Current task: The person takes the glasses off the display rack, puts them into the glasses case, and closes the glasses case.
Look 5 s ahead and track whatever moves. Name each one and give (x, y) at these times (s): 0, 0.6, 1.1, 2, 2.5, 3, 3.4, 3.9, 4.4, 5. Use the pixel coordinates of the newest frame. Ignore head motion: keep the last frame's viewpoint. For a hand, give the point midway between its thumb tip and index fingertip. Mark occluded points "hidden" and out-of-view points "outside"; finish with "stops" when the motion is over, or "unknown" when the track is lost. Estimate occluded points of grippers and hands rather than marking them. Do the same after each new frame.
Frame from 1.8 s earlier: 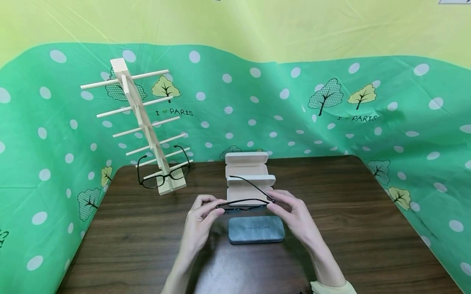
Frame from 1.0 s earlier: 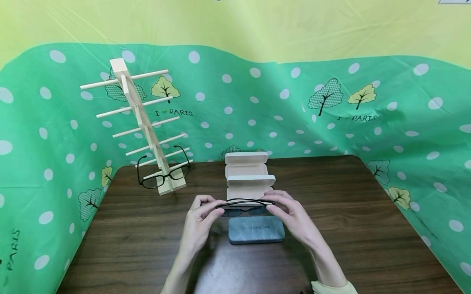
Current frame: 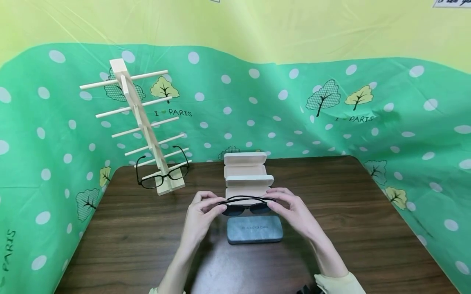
black sunglasses: (247, 206) (249, 201) (250, 197) (250, 194) stops
left hand: (233, 204) (236, 196) (238, 193) (239, 190) (238, 188) stops
right hand: (273, 201) (276, 196) (275, 192) (273, 189) (272, 188) (274, 189) stops

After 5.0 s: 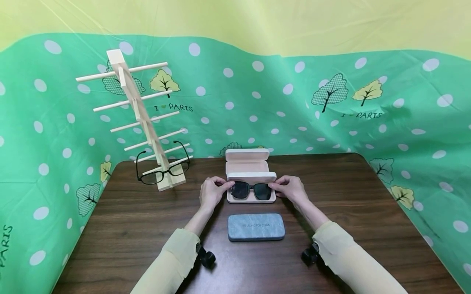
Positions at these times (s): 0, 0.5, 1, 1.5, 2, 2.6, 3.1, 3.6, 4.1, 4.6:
right hand: (279, 186) (279, 181) (280, 176) (275, 179) (274, 180) (276, 180) (274, 183) (274, 186) stops

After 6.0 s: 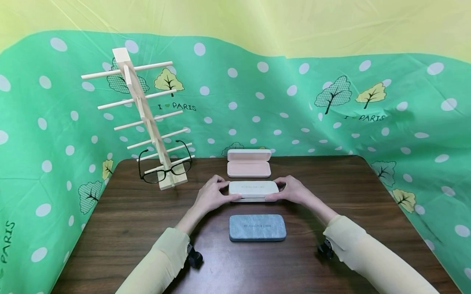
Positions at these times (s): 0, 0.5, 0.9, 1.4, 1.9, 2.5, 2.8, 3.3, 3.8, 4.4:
left hand: (242, 190) (242, 194) (242, 196) (242, 195) (240, 193) (219, 189) (202, 188) (169, 181) (140, 174) (147, 176)
right hand: (276, 193) (276, 196) (277, 196) (277, 197) (275, 193) (265, 170) (247, 164) (220, 159) (205, 160) (196, 163)

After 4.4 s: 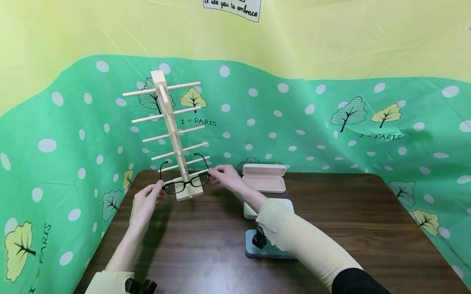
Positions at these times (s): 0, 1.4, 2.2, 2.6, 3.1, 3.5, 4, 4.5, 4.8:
black-framed clear eyeglasses: (187, 182) (200, 200) (226, 205) (239, 206) (259, 208) (270, 210) (272, 214) stops
left hand: (168, 185) (181, 204) (208, 205) (218, 198) (237, 195) (253, 200) (255, 203) (256, 206) (257, 207)
right hand: (214, 174) (227, 185) (256, 194) (272, 198) (292, 201) (304, 205) (305, 208) stops

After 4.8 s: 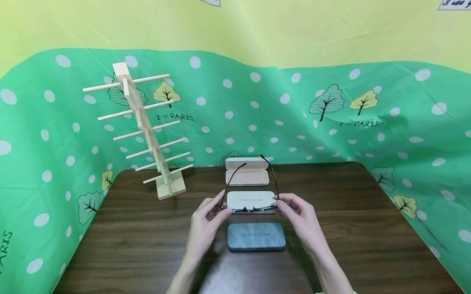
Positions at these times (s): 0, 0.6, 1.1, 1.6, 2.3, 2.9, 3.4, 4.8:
left hand: (235, 201) (238, 206) (237, 207) (240, 209) (240, 210) (240, 210) (240, 210) (231, 205)

